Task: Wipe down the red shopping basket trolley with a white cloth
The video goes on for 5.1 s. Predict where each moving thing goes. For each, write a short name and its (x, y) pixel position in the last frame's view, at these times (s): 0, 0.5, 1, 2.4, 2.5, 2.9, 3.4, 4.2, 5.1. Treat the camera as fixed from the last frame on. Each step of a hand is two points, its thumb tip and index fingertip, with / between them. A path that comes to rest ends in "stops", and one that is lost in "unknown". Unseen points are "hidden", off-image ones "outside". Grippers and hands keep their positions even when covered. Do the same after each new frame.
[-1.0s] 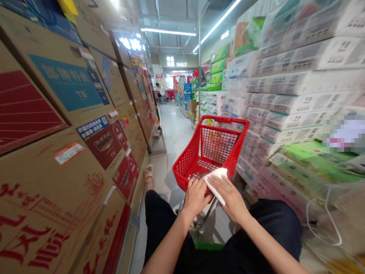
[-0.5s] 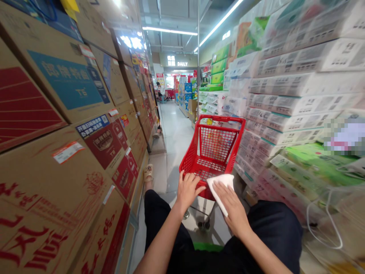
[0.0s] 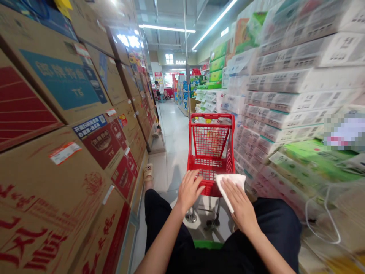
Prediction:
white cloth: (230, 186) (220, 183) (222, 185) (223, 188) (224, 188) (210, 188) (204, 186) (200, 172) (206, 185)
left hand: (203, 186)/(205, 179) (202, 187)/(207, 177) (206, 191)/(212, 181) (205, 191)/(211, 179) (205, 192)/(210, 181) (202, 181)/(209, 176) (221, 200)/(224, 185) (205, 183)/(214, 173) (212, 195)/(222, 185)
right hand: (235, 206)/(222, 185) (221, 200)/(209, 181) (224, 202)/(212, 182) (221, 203)/(211, 186) (219, 204)/(212, 186) (219, 204)/(222, 183) (227, 200)/(224, 186) (233, 199)/(231, 190) (234, 199)/(233, 191)

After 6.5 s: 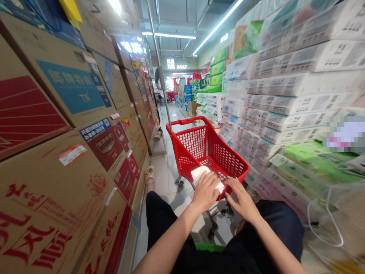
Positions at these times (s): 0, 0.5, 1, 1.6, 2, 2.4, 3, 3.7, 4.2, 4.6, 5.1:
white cloth: (206, 179) (197, 169) (198, 168) (196, 165) (208, 171) (210, 174) (209, 173) (207, 172) (210, 173) (215, 178) (198, 167)
left hand: (215, 189)/(222, 180) (205, 179)/(212, 167) (207, 178)/(214, 165) (204, 174)/(211, 161) (212, 182)/(221, 170) (218, 186)/(225, 171) (218, 184)/(223, 170) (214, 185)/(221, 171) (221, 185)/(225, 171) (237, 193)/(234, 180) (210, 176)/(212, 166)
right hand: (226, 194)/(223, 183) (226, 193)/(226, 183) (233, 188)/(230, 186) (231, 187)/(233, 186) (232, 189)/(234, 187) (231, 189)/(232, 188) (232, 189)/(233, 187) (232, 189)/(233, 188) stops

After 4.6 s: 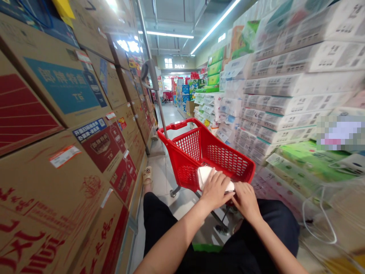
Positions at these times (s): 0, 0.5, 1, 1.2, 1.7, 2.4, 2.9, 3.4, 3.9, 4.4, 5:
red shopping basket trolley: (206, 158) (207, 157) (207, 158) (207, 158) (205, 160) (202, 160) (201, 159) (200, 161) stops
white cloth: (212, 178) (195, 168) (206, 172) (194, 165) (197, 172) (186, 164) (192, 168) (183, 166) (179, 166) (187, 169) (177, 166)
left hand: (235, 193)/(231, 180) (208, 176)/(210, 166) (215, 182)/(221, 173) (204, 174)/(209, 165) (213, 177)/(214, 168) (191, 174)/(202, 161) (195, 179)/(208, 167) (188, 175)/(197, 162) (186, 172)/(192, 159) (197, 177)/(201, 163) (189, 172)/(192, 159)
right hand: (231, 192)/(231, 188) (230, 190)/(232, 189) (232, 192)/(234, 190) (232, 191)/(234, 189) (228, 193)/(230, 176) (226, 188)/(226, 172) (223, 189)/(224, 172) stops

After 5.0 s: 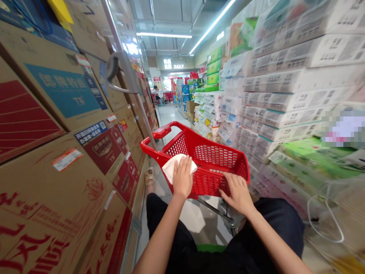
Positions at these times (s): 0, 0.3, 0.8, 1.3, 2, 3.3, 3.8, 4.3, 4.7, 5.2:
white cloth: (178, 167) (203, 174) (201, 173) (183, 166) (208, 177) (244, 180) (225, 174) (215, 173) (224, 178) (213, 172)
left hand: (190, 173)/(193, 159) (211, 184)/(218, 170) (211, 183)/(217, 167) (193, 174)/(197, 159) (228, 185)/(223, 163) (207, 179)/(210, 164) (205, 177)/(209, 161) (208, 178)/(211, 161) (208, 179)/(214, 162) (217, 177)/(219, 166)
right hand: (222, 189)/(223, 174) (224, 190)/(224, 174) (223, 189)/(223, 173) (223, 190)/(224, 173) (226, 185)/(222, 170) (235, 188)/(238, 174) (222, 187)/(222, 170) (214, 182)/(212, 167) (227, 180)/(227, 166) (227, 178)/(223, 164)

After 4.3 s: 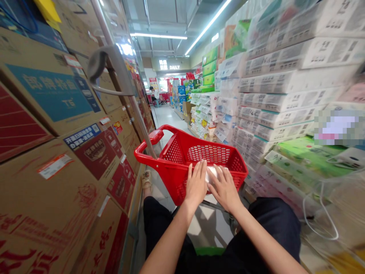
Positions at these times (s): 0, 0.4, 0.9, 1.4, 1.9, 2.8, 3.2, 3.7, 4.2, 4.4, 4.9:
white cloth: (212, 175) (222, 179) (210, 175) (188, 171) (190, 171) (171, 166) (182, 168) (171, 165) (182, 169) (204, 174) (180, 167)
left hand: (205, 180)/(208, 163) (206, 181)/(211, 164) (215, 179)/(217, 167) (199, 178)/(205, 165) (200, 181)/(205, 167) (186, 170)/(186, 157) (198, 175)/(195, 162) (188, 168)/(185, 157) (196, 171)/(194, 159) (217, 185)/(215, 168) (194, 171)/(191, 157)
right hand: (212, 184)/(210, 169) (225, 182)/(224, 167) (225, 180)/(220, 165) (226, 185)/(223, 168) (223, 186)/(219, 170) (221, 186)/(219, 170) stops

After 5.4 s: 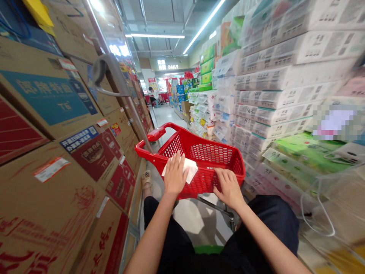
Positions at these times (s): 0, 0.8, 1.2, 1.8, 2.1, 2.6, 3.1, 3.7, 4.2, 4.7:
red shopping basket trolley: (195, 162) (193, 161) (192, 163) (192, 163) (194, 162) (194, 163) (195, 163) (194, 161) (185, 163) (183, 163)
white cloth: (181, 168) (199, 177) (228, 184) (224, 181) (228, 180) (227, 183) (225, 186) (225, 190) (224, 181) (214, 191)
left hand: (189, 169)/(187, 156) (196, 172)/(194, 160) (196, 174)/(193, 165) (195, 176)/(194, 166) (199, 177)/(196, 166) (195, 177)/(194, 168) (193, 177)/(192, 169) (188, 170)/(190, 166) (195, 182)/(197, 182) (197, 182)/(194, 184)
right hand: (216, 185)/(214, 169) (210, 179)/(202, 168) (233, 181)/(231, 172) (227, 179)/(224, 173) (231, 179)/(229, 172) (232, 181)/(228, 173) (229, 184)/(226, 176) (229, 191)/(225, 181) (228, 181)/(220, 174) (213, 193)/(208, 187)

